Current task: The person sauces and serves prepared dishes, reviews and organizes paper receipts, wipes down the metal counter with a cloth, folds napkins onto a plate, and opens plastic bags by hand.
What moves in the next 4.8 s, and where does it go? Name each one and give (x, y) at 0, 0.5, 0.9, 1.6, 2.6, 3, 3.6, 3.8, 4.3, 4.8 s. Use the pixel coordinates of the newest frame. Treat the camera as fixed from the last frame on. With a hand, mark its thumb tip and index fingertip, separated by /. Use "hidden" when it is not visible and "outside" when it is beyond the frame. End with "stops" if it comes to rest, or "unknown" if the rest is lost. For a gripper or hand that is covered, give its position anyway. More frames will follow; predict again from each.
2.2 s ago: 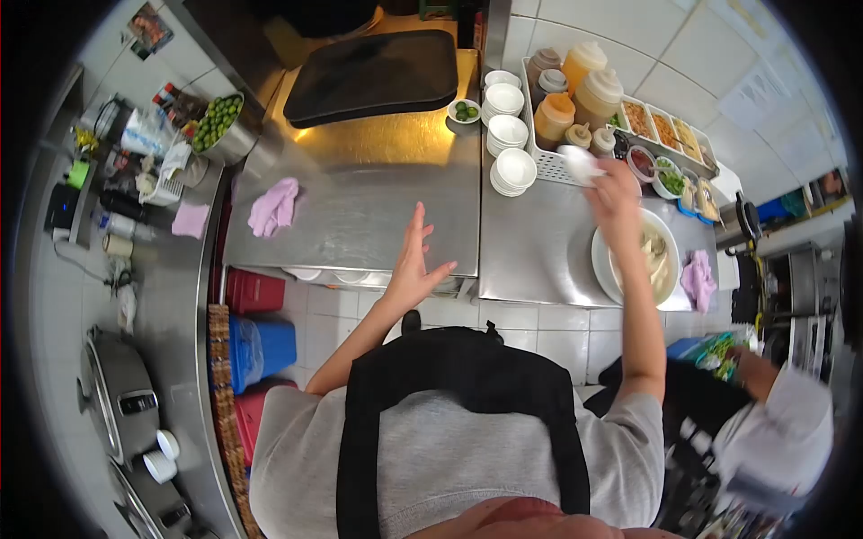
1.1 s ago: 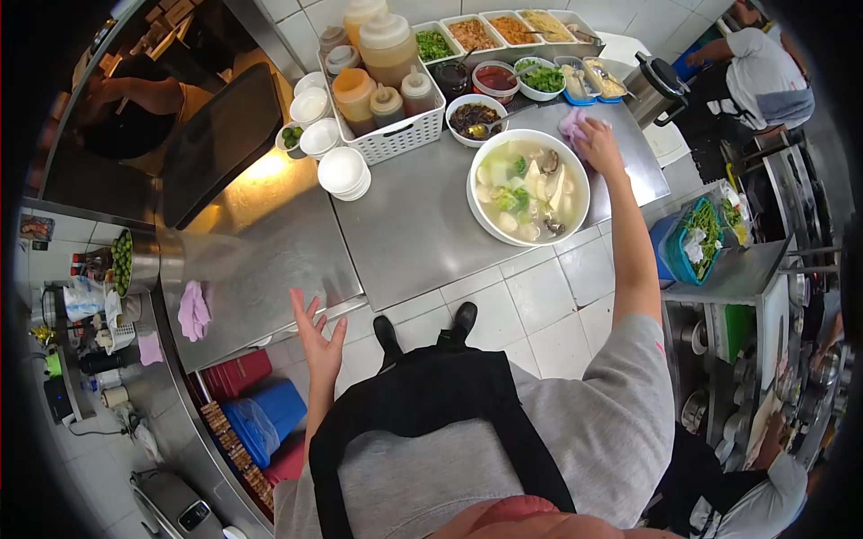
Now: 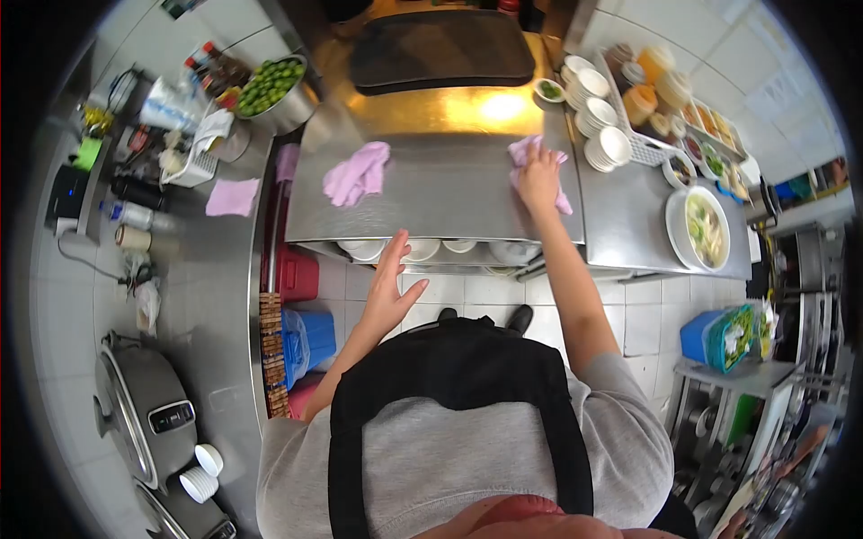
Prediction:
crumpled pink cloth: (537, 171) (422, 157) (380, 131) (220, 206) hidden hidden hidden hidden hidden hidden
crumpled pink cloth: (356, 175) (360, 167) (330, 197) (219, 317) (235, 181) stops
left hand: (425, 279)/(405, 229) (370, 179)/(357, 149) (326, 201)/(316, 189) (202, 323)/(202, 322) (255, 191)/(233, 178) (247, 223)/(219, 217) (324, 290)/(324, 273) (324, 298)/(328, 282) (427, 299)/(438, 292) (509, 330)/(501, 324)
right hand: (527, 166)/(536, 143) (446, 168)/(433, 150) (386, 145)/(381, 131) (242, 205)/(225, 198) (417, 155)/(415, 131) (343, 31)/(329, 12) (336, 117)/(342, 113) (401, 154)/(416, 166) (487, 331)/(496, 334) (509, 321)/(513, 324)

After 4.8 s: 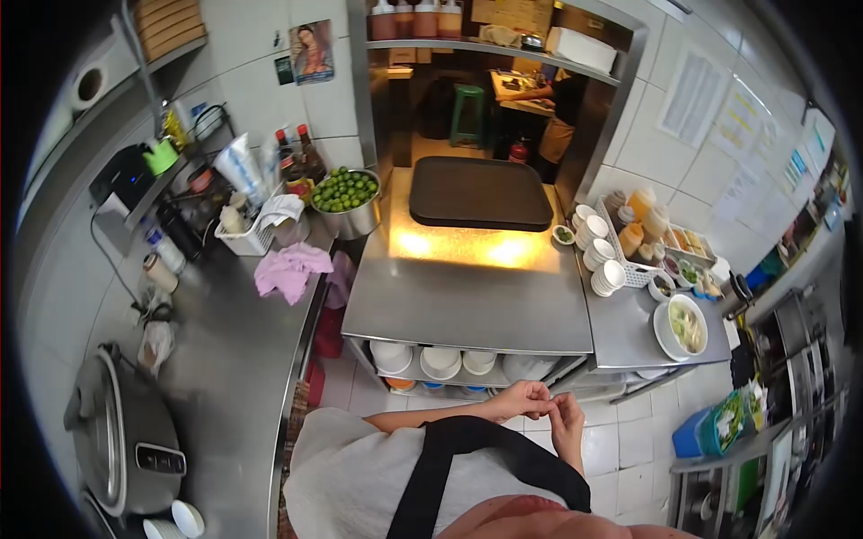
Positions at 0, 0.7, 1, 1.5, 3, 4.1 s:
left hand: (552, 406)/(544, 405) (554, 402)/(551, 416) (579, 430)/(565, 444) (567, 504)/(558, 503) (581, 538)/(570, 536) (597, 485)/(587, 488)
right hand: (550, 402)/(553, 405) (556, 417)/(558, 418) (571, 446)/(573, 446) (569, 506)/(576, 510) outside (597, 522)/(607, 518)

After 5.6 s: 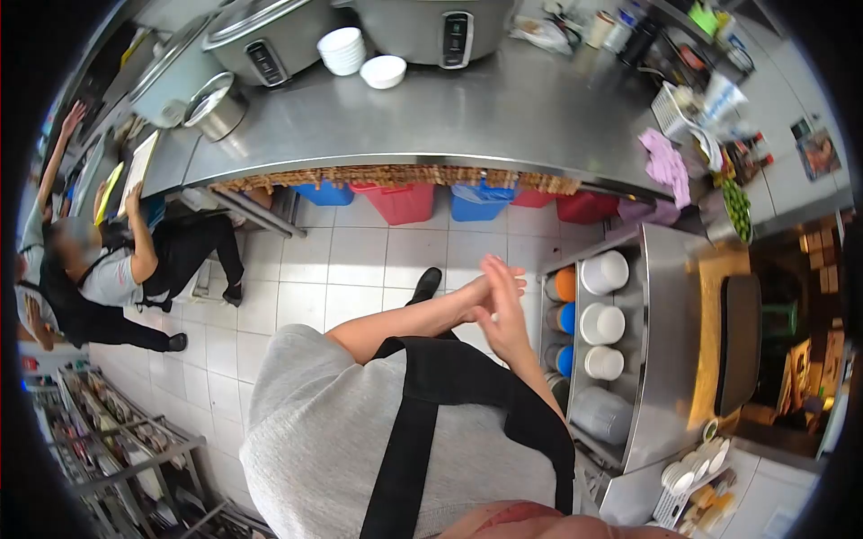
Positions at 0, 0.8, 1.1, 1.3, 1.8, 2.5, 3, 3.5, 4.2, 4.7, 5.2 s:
blue-printed pack of plastic bags: hidden hidden hidden (731, 130) (731, 130) (729, 128) (717, 50) (519, 80) (512, 105) (524, 82) (508, 80)
twin pack of red-capped sauce bottles: (742, 158) (742, 158) (742, 158) (742, 158) (742, 158) (742, 158) (742, 158) (742, 158) (792, 137) (677, 85) (603, 61)
left hand: (511, 269)/(523, 273) (377, 90)/(364, 78) (406, 99)/(407, 90) (417, 85)/(415, 75) (545, 107)/(543, 95) (552, 100)/(544, 83) (655, 79)/(646, 37) (533, 91)/(521, 87) (514, 104)/(504, 98) (516, 85)/(515, 77) (497, 84)/(496, 74)
right hand: (485, 301)/(496, 265) (577, 148)/(588, 137) (635, 167)/(641, 164) (654, 160)/(661, 147) (652, 147)/(661, 137) (749, 125)/(749, 123) (749, 59)/(746, 47) (768, 139)/(783, 153) (814, 136)/(817, 147) (725, 62)/(721, 63) (627, 35)/(631, 39)

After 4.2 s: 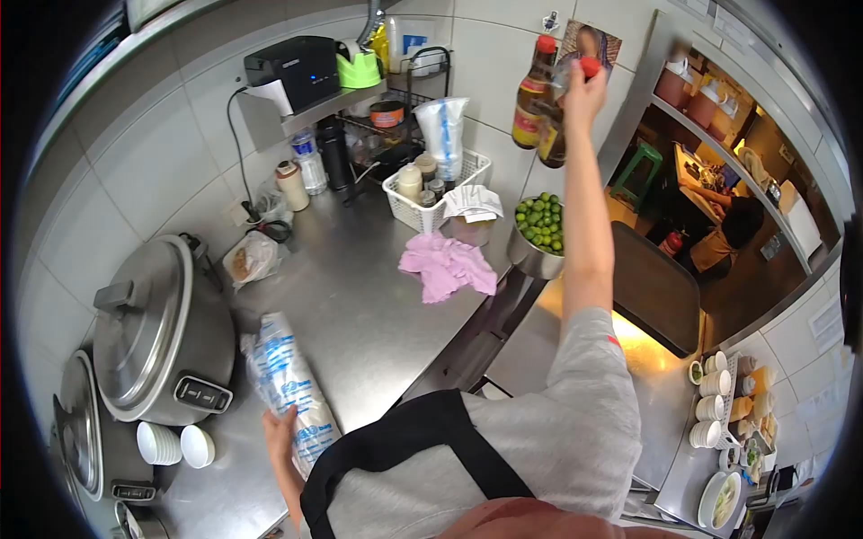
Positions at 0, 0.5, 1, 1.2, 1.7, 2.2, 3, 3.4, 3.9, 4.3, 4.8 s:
blue-printed pack of plastic bags: (291, 388) (275, 384) (264, 400) (258, 391) (293, 366) (290, 367) (275, 382) (276, 375) (291, 374) (265, 378) (294, 398)
twin pack of red-capped sauce bottles: (550, 108) (378, 256) (304, 284) stops
clear plastic bag: hidden hidden hidden hidden hidden hidden hidden hidden (341, 361) (363, 330) (298, 378)
left hand: (290, 406)/(281, 400) (273, 413)/(266, 401) (263, 430)/(253, 416) (258, 432)/(248, 418) (271, 404)/(267, 386) (302, 425)/(284, 396) (297, 397)/(283, 379) (339, 373)/(318, 340) (323, 358)/(320, 350) (316, 383)/(302, 341) (259, 358)/(264, 348)
right hand: (571, 62)/(583, 67) (401, 140)/(399, 146) (293, 232)/(301, 227) (291, 251)/(301, 222) (311, 324)/(310, 323) (351, 386)/(338, 383) (324, 370)/(321, 368) (329, 358)/(325, 354) (357, 327)/(353, 320) (400, 224)/(406, 213) (429, 272)/(430, 256)

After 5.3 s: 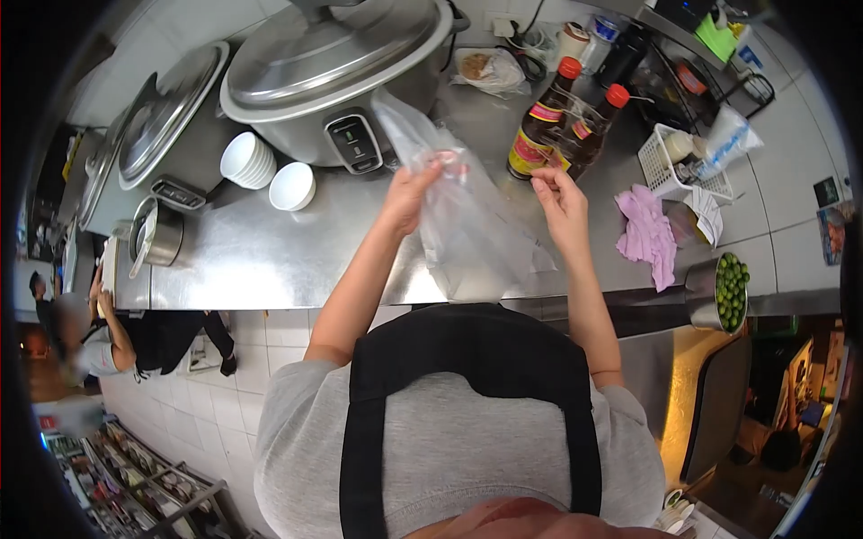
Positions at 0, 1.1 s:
clear plastic bag: (452, 202) (438, 167)
right hand: (536, 180)/(535, 177) (561, 183)/(543, 174)

